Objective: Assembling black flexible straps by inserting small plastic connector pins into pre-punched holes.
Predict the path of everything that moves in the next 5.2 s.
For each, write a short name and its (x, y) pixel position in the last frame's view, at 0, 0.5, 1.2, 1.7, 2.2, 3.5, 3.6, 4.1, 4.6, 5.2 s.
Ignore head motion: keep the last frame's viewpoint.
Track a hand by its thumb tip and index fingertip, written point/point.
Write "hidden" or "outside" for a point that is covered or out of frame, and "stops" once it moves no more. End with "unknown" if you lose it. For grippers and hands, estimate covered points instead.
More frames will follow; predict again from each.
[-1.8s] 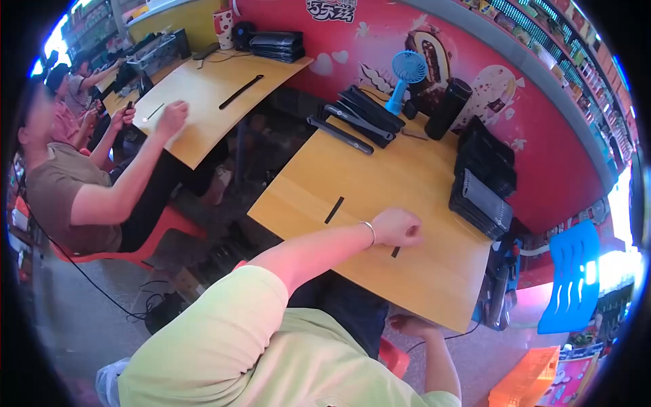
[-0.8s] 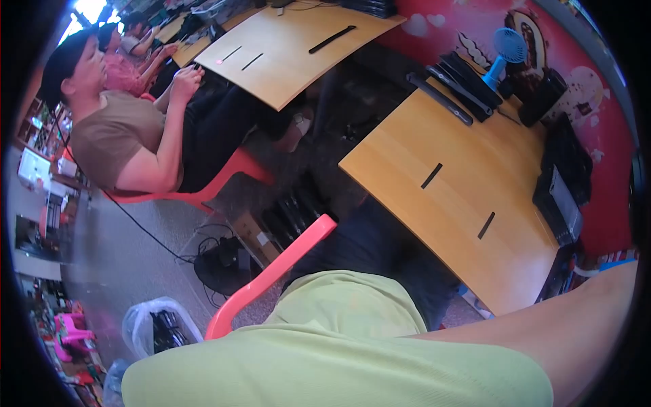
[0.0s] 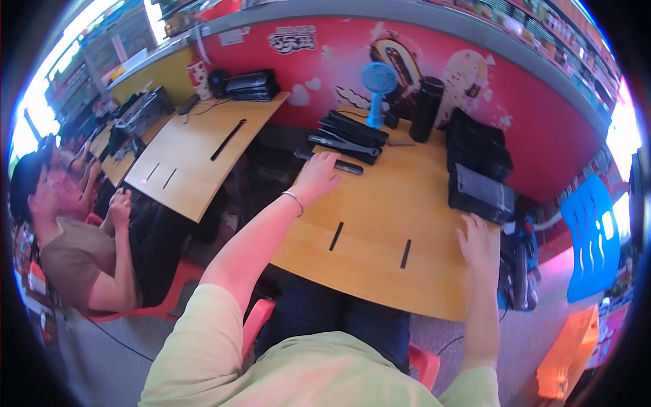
bundle of black straps: (332, 163) (327, 176) (325, 255) (311, 274) (356, 281) (397, 266) (397, 266) stops
left hand: (343, 172)/(342, 154) (333, 176)/(338, 162) (329, 271)/(327, 257) (314, 285)/(307, 267) (352, 288)/(352, 274) (347, 310)/(354, 300) (347, 307)/(353, 300) (350, 311)/(356, 302) (353, 304)/(358, 299) (356, 307)/(362, 303)
right hand: (463, 230)/(469, 213) (465, 231)/(467, 220) (429, 271)/(428, 263) (355, 299)/(348, 292) (353, 317)/(352, 300) (406, 286)/(406, 279) (406, 286)/(406, 280) (404, 285)/(406, 277) (403, 288)/(403, 281) (401, 288)/(402, 281)

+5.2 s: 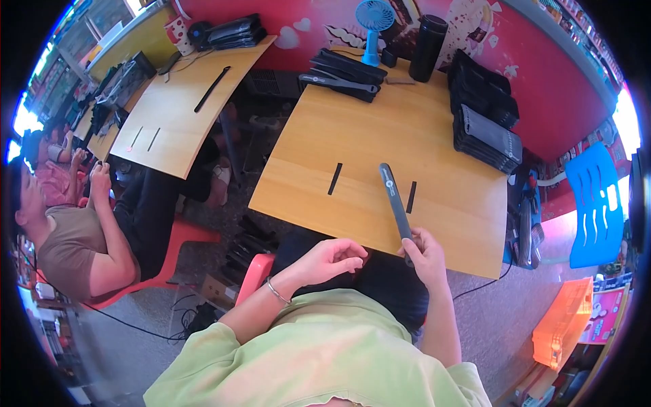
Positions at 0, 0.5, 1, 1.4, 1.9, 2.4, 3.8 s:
bundle of black straps: (398, 211) (385, 219) (367, 225) (321, 207) (299, 191) (284, 188) (280, 201)
left hand: (361, 259)/(367, 254) (361, 217)/(372, 193) (329, 216)/(326, 189) (353, 226)/(354, 192) (326, 203)/(329, 181) (333, 210)/(330, 189) (346, 220)/(337, 196)
right hand: (408, 237)/(408, 229) (408, 246)/(404, 236) (404, 236)/(397, 220) (377, 223)/(367, 216) (365, 230)/(364, 213) (369, 229)/(371, 204) (368, 231)/(368, 210)

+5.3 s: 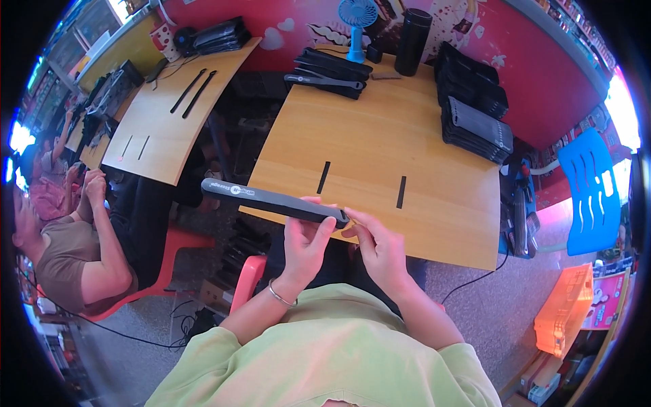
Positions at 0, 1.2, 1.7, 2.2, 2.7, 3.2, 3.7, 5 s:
bundle of black straps: (277, 202) (288, 187) (313, 164) (306, 166) (295, 157) (339, 191) (275, 197) (275, 190)
single black strap: hidden hidden hidden hidden hidden (352, 213) (412, 76) (419, 132)
small thin pin tool: (349, 228) (350, 244) hidden hidden hidden hidden hidden (357, 212)
left hand: (331, 217)/(318, 195) (343, 221)/(322, 185) (345, 226)/(339, 185) (337, 233)/(343, 203) (310, 198)/(314, 189) (327, 238)/(328, 240) (269, 233)/(281, 239) (343, 204)/(335, 182)
right hand: (357, 226)/(353, 206) (355, 227)/(352, 212) (356, 222)/(348, 211) (366, 211)/(354, 197) (333, 245)/(337, 212) (375, 201)/(369, 195) (455, 102)/(454, 96) (364, 216)/(364, 190)

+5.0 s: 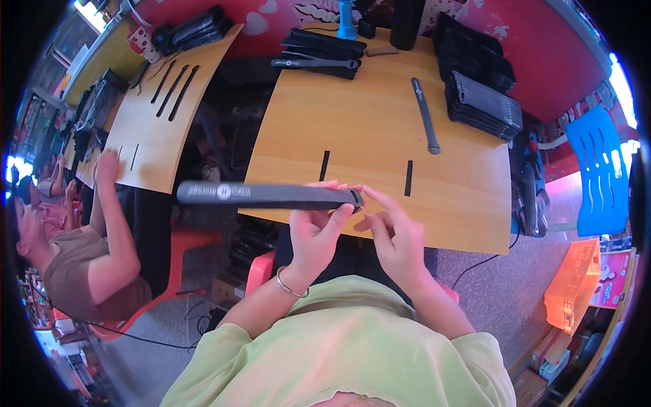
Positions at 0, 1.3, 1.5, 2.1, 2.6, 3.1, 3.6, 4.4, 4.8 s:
bundle of black straps: (272, 195) (302, 160) (351, 193) (343, 163) (304, 217) (309, 205) (317, 185) (285, 161) (269, 178)
single black strap: hidden hidden (329, 230) (343, 148) (410, 80) (397, 107) (407, 118) stops
small thin pin tool: (364, 211) hidden hidden hidden hidden hidden hidden hidden (352, 207)
left hand: (348, 204)/(337, 180) (347, 224)/(347, 190) (347, 259)/(357, 242) (339, 208)/(346, 215) (277, 251)/(281, 256) (290, 232)/(302, 246) (301, 219)/(319, 228) (328, 192)/(328, 169) (333, 198)/(323, 174)
right hand: (371, 214)/(370, 186) (373, 199)/(362, 190) (409, 172)/(403, 157) (373, 203)/(369, 194) (459, 61)/(456, 56) (401, 146)/(401, 136) (423, 136)/(428, 127) (384, 190)/(375, 163) (360, 213)/(354, 184)

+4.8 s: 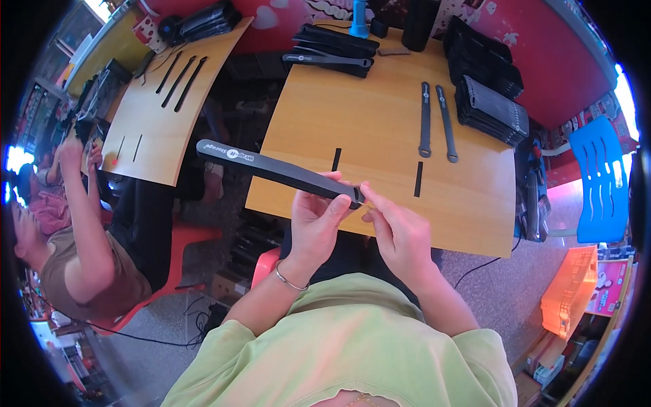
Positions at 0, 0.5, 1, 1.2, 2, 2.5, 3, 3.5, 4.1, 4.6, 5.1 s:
bundle of black straps: (282, 173) (271, 189) (263, 191) (264, 192) (259, 196) (262, 197) (259, 218) (255, 223) (255, 207) (271, 158) (298, 144)
small thin pin tool: (365, 206) (360, 207) (356, 208) (354, 209) (353, 206) (352, 205) (343, 200) (338, 202) hidden hidden (343, 188)
left hand: (347, 196)/(337, 171) (352, 197)/(338, 172) (338, 194)/(323, 169) (339, 196)/(326, 172) (343, 196)/(325, 174) (342, 194)/(325, 174) (336, 198)/(317, 178) (333, 199)/(313, 182) (334, 201)/(315, 178) (334, 194)/(322, 168) (344, 208)/(344, 177)
right hand: (373, 211)/(369, 183) (375, 210)/(372, 184) (367, 210)/(365, 184) (366, 212)/(363, 186) (363, 210)/(358, 186) (360, 208)/(352, 186) (351, 203)/(343, 181) (347, 202)/(339, 179) (348, 202)/(341, 179) (346, 207)/(339, 189) (366, 191)/(357, 174)

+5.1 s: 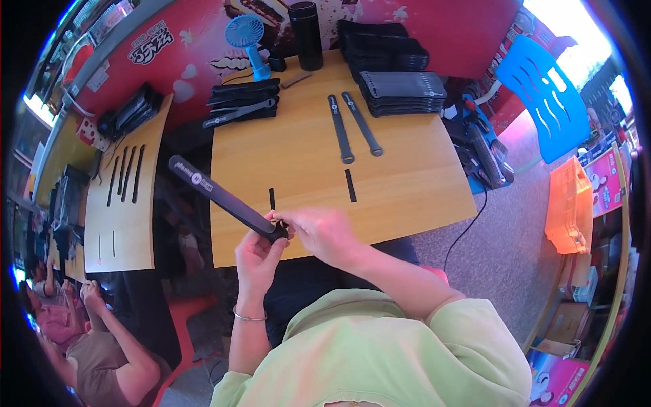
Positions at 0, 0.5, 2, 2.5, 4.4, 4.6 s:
bundle of black straps: (229, 200) (243, 218) (241, 228) (236, 218) (218, 267) (221, 278)
small thin pin tool: (277, 223) hidden hidden hidden (295, 241) (289, 239)
left hand: (289, 239)/(280, 213) (269, 238)/(267, 226) (258, 253)/(270, 235) (270, 240)/(265, 214) (280, 239)/(259, 231) (277, 238)/(255, 232)
right hand: (299, 218)/(283, 207) (296, 261)/(282, 244) (319, 161)/(319, 152) (315, 218)/(301, 201) (306, 244)/(288, 226) (296, 241)/(283, 218)

